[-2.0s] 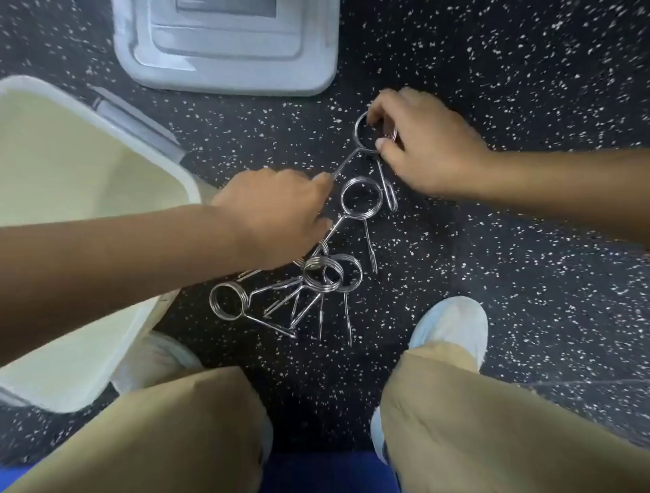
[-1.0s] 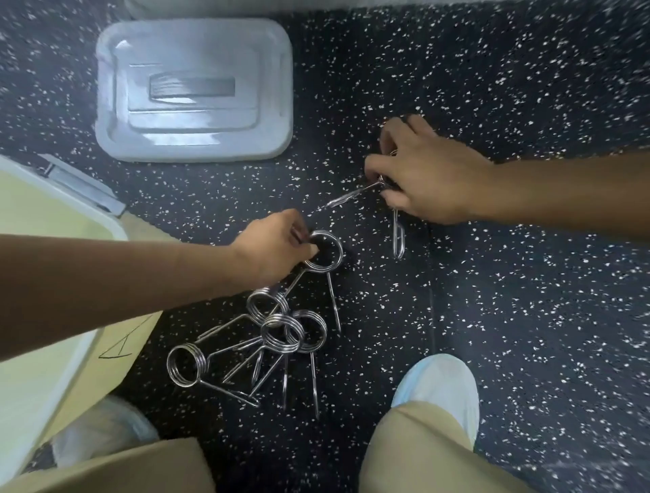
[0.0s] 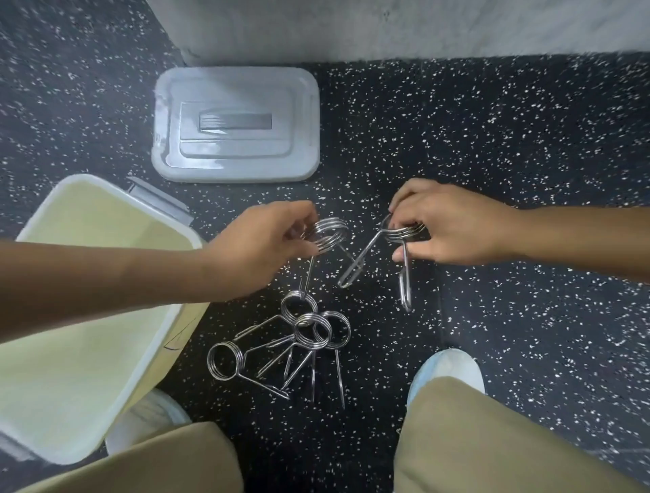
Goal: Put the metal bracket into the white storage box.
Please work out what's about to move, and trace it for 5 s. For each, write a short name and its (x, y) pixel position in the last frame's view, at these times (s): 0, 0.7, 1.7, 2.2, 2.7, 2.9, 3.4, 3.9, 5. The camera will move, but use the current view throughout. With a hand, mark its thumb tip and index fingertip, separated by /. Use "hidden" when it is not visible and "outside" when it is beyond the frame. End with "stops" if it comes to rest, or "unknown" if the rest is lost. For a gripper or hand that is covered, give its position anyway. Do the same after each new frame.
metal spring clip: (396, 236) (308, 230) (193, 248) (175, 251) (103, 241) (94, 251) (148, 275) (151, 279) (156, 279)
metal spring clip: (325, 250) (139, 290) (64, 316) (125, 326) (120, 328) stops
left hand: (317, 246)/(312, 241) (119, 288)/(131, 292) (55, 270)/(54, 308) (118, 289)/(106, 317) (103, 313)/(99, 320) (77, 326)/(73, 333) (43, 342)/(51, 357) (56, 340)/(64, 356) (243, 370)/(226, 357)
right hand: (391, 259)/(396, 246) (300, 244)/(330, 248) (191, 269)/(205, 266) (171, 268)/(190, 269) (107, 247)/(107, 254) (101, 240)/(104, 251) (162, 252)/(159, 268) (158, 257)/(153, 265) (269, 317)/(267, 318)

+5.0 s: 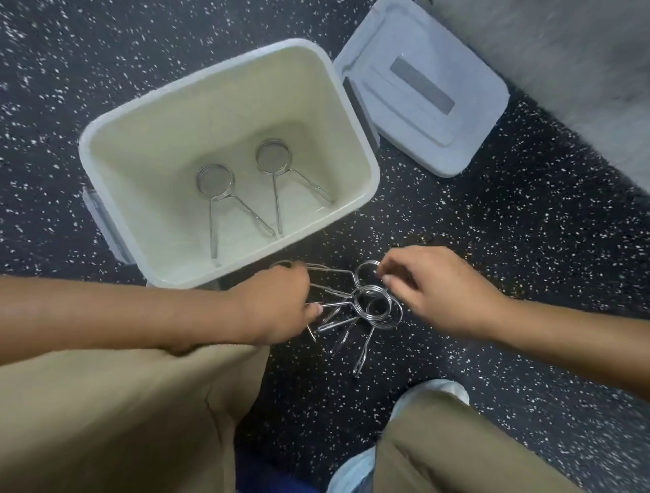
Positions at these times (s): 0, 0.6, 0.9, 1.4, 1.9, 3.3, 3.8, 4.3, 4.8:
metal spring clip: (301, 287) (296, 289) (291, 294) (302, 296) (310, 285) (222, 170) (220, 185) (219, 174) (218, 173)
metal spring clip: (357, 308) (356, 305) (353, 308) (361, 320) (374, 308) (336, 138) (281, 149) (276, 164) (276, 160)
left hand: (323, 301)/(302, 278) (304, 289)/(293, 299) (298, 289)/(285, 302) (308, 295)/(291, 308) (318, 286)/(299, 302) (212, 169)/(198, 178) (206, 177)/(201, 177) (220, 179)/(198, 178) (231, 180)/(205, 176)
right hand: (384, 276)/(376, 275) (343, 317)/(350, 312) (348, 324)/(352, 306) (357, 334)/(357, 328) (382, 312)/(380, 324) (341, 79)/(322, 143) (296, 103)/(302, 142) (291, 145)/(294, 150) (295, 142)/(295, 142)

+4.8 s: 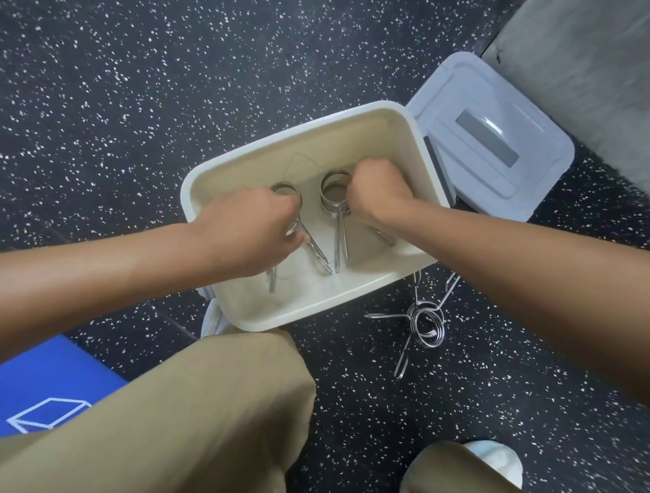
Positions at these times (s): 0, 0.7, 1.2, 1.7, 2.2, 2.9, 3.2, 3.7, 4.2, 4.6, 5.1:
metal spring clip: (427, 305) (427, 305) (427, 305) (439, 314) (501, 327) (551, 323) (573, 310) (575, 297) (462, 234) (441, 224) (394, 206)
metal spring clip: (414, 329) (414, 329) (414, 329) (414, 329) (414, 330) (410, 339) (431, 351) (448, 292) (315, 204) (287, 218) (287, 221)
left hand: (307, 226)/(280, 219) (391, 241)/(364, 244) (462, 313)/(432, 312) (426, 323)/(406, 322) (413, 307)/(397, 301) (418, 317)/(409, 316) (439, 327)/(430, 329) (468, 269)/(440, 273) (343, 211)/(298, 206) (311, 213)/(271, 211) (297, 209)/(275, 210)
right hand: (363, 189)/(361, 188) (416, 165)/(409, 210) (431, 326)/(435, 321) (406, 329)/(411, 309) (469, 328)/(486, 326) (530, 315)/(560, 323) (553, 300)/(592, 311) (560, 276)/(552, 266) (439, 205)/(445, 176) (412, 202)/(430, 189) (421, 198)/(377, 187)

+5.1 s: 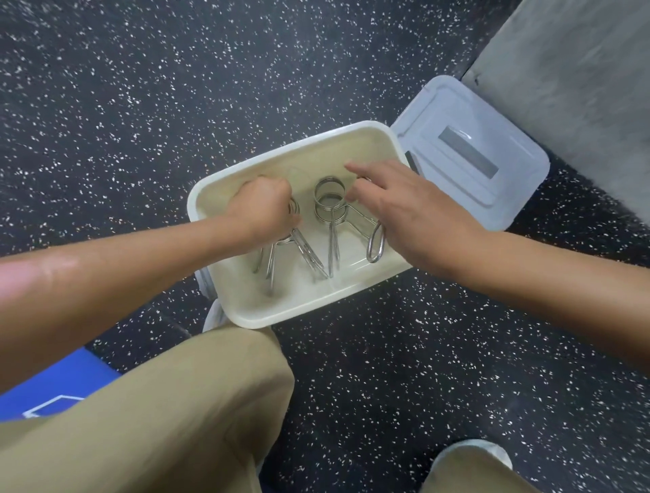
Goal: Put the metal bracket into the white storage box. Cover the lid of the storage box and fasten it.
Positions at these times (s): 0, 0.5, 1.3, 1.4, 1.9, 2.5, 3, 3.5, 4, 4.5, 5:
metal spring clip: (380, 213) (334, 204) (337, 205) (342, 206) (348, 204) (348, 204) (348, 204) (348, 204) hidden hidden hidden
metal spring clip: (283, 229) (271, 247) (271, 247) (271, 247) (271, 247) (271, 247) (271, 247) (271, 247) (271, 247) hidden hidden
pale gray plastic box lid: (468, 153) (468, 153) (468, 153) (468, 153) (468, 153) (467, 153) (491, 144) (473, 139) (368, 177) (303, 217) (308, 215)
left hand: (294, 218)/(272, 219) (282, 215)/(258, 218) (291, 199)/(268, 208) (298, 197)/(275, 206) (339, 191)/(313, 202) (343, 195)/(317, 204) (358, 197)/(331, 206) (315, 194)/(292, 211) (208, 193)/(179, 227) (198, 228)/(167, 255) (226, 241)/(194, 266)
right hand: (403, 206)/(363, 196) (333, 218)/(303, 208) (363, 205)/(334, 201) (370, 201)/(346, 192) (464, 139)/(474, 129) (469, 148)/(491, 137) (489, 150)/(510, 131) (481, 150)/(499, 130) (358, 189)/(376, 162) (299, 228)/(312, 202) (385, 179)/(416, 141)

